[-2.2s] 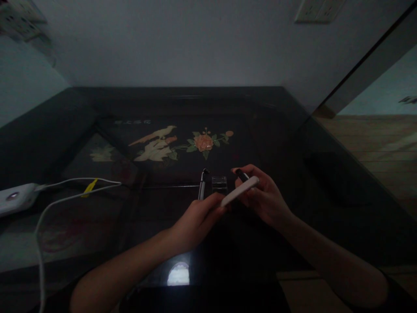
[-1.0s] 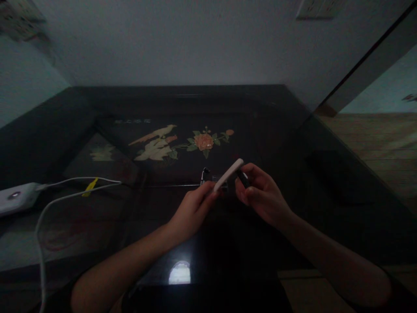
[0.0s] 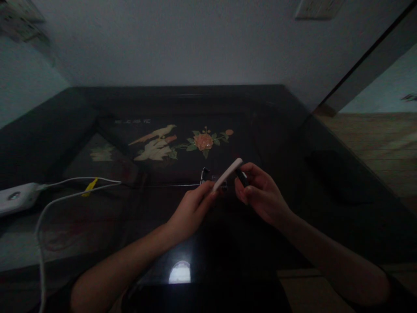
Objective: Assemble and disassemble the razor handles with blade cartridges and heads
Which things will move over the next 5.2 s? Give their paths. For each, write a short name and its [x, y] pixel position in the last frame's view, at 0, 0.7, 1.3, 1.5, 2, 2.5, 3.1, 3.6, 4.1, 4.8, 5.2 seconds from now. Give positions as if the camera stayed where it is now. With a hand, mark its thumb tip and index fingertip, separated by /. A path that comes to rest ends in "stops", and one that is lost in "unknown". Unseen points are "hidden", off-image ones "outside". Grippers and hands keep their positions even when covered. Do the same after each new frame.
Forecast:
white toothbrush: [226, 175] [230, 181] [228, 181] [227, 180] [224, 178] [232, 185] [234, 190] [235, 191] [234, 188] [227, 180] [230, 182]
left hand: [216, 192]/[221, 196] [221, 198]/[225, 203] [222, 202]/[225, 209] [222, 200]/[222, 206] [219, 195]/[220, 203] [223, 205]/[224, 210] [224, 209]/[225, 213] [225, 210]/[225, 215] [223, 208]/[224, 212] [221, 201]/[223, 206] [222, 203]/[223, 207]

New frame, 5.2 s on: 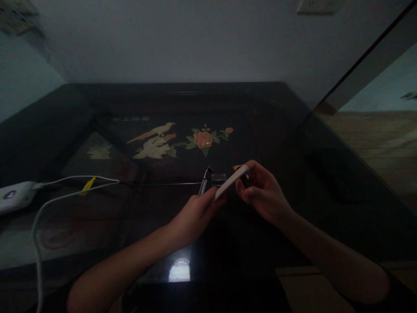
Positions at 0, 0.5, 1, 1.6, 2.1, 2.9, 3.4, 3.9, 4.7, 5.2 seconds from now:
white toothbrush: [231, 181] [237, 189] [232, 182] [238, 190] [233, 184] [229, 179] [230, 179] [230, 179] [232, 183] [237, 188]
left hand: [223, 202]/[223, 206] [225, 207]/[225, 212] [223, 203]/[224, 208] [226, 208]/[225, 215] [224, 205]/[223, 210] [222, 200]/[224, 205] [223, 201]/[224, 205] [221, 200]/[223, 204] [223, 201]/[223, 207] [224, 206]/[225, 211]

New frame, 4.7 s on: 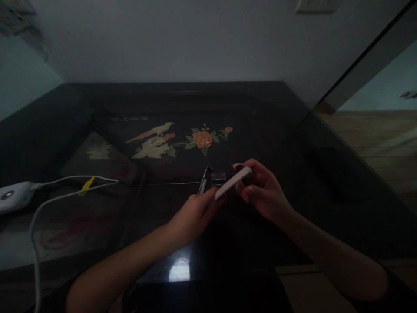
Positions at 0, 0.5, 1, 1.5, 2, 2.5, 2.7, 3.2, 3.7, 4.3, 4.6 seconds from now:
white toothbrush: [232, 182] [237, 187] [237, 187] [238, 188] [209, 168] [214, 175] [212, 174] [208, 168] [204, 165] [196, 161] [198, 161]
black and green razor cartridge: [244, 177] [243, 172] [243, 172] [245, 172] [230, 183] [224, 189] [223, 188] [222, 186] [222, 185] [220, 188] [220, 190]
left hand: [222, 200]/[223, 206] [224, 206]/[225, 210] [224, 204]/[224, 210] [227, 209]/[227, 215] [221, 189]/[220, 194] [227, 200]/[219, 203] [225, 199]/[218, 201] [222, 193]/[217, 196] [220, 188]/[217, 192] [214, 181]/[212, 188] [216, 182]/[214, 190]
right hand: [241, 191]/[242, 173] [243, 190]/[242, 170] [243, 190]/[241, 170] [245, 188]/[243, 169] [223, 197]/[228, 177] [218, 201]/[222, 185] [219, 200]/[221, 184] [222, 198]/[222, 179] [232, 182]/[229, 181] [226, 194]/[228, 192] [223, 206]/[217, 184]

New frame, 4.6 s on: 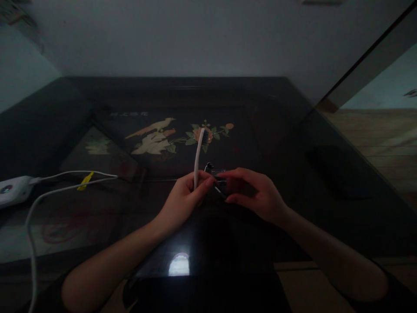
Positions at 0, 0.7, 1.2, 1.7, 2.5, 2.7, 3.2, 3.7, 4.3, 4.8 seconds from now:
white toothbrush: [197, 156] [205, 160] [206, 163] [210, 165] [211, 163] [217, 166] [221, 172] [223, 171] [231, 182] [235, 187]
black and green razor cartridge: [220, 186] [218, 195] [219, 193] [219, 195] [222, 188] [239, 173] [248, 170] [245, 173] [242, 169] [241, 169]
left hand: [216, 178]/[214, 186] [220, 183]/[220, 190] [223, 188]/[220, 190] [224, 187]/[221, 195] [219, 183]/[218, 193] [218, 186]/[218, 198] [221, 193]/[216, 206] [220, 193]/[217, 206] [226, 202]/[220, 214] [228, 207]/[221, 218]
right hand: [223, 202]/[217, 180] [219, 209]/[213, 185] [219, 204]/[213, 181] [218, 210]/[213, 184] [219, 203]/[216, 180] [239, 184]/[230, 165] [254, 181]/[238, 164] [249, 182]/[238, 163] [243, 180]/[234, 162] [243, 179]/[234, 162]

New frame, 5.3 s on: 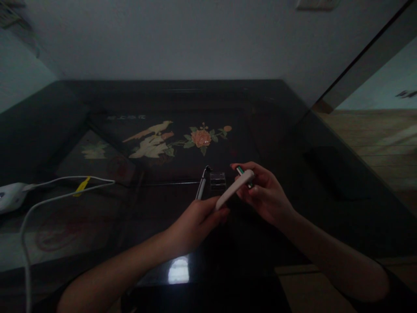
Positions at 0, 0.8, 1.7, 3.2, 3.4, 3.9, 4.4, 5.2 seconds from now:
white toothbrush: [233, 188] [238, 194] [233, 187] [230, 183] [233, 188] [227, 181] [225, 177] [235, 190]
left hand: [227, 211]/[220, 223] [230, 215]/[222, 226] [228, 210]/[222, 221] [226, 207]/[220, 217] [228, 209]/[221, 220] [225, 204]/[222, 215] [222, 199]/[220, 209] [228, 213]/[226, 222]

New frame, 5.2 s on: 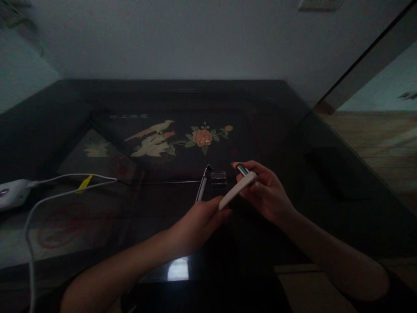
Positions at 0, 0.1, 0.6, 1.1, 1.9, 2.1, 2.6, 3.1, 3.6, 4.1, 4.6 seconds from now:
white toothbrush: [237, 189] [229, 180] [227, 178] [226, 177] [236, 190] [224, 174] [224, 174] [225, 178] [222, 174] stops
left hand: [229, 211]/[227, 220] [226, 202]/[224, 211] [225, 200]/[220, 211] [223, 199]/[221, 208] [230, 211]/[225, 219] [223, 197]/[224, 204] [223, 196]/[225, 203] [226, 200]/[223, 211] [224, 197]/[222, 206] [223, 197]/[225, 202] [223, 196]/[225, 201]

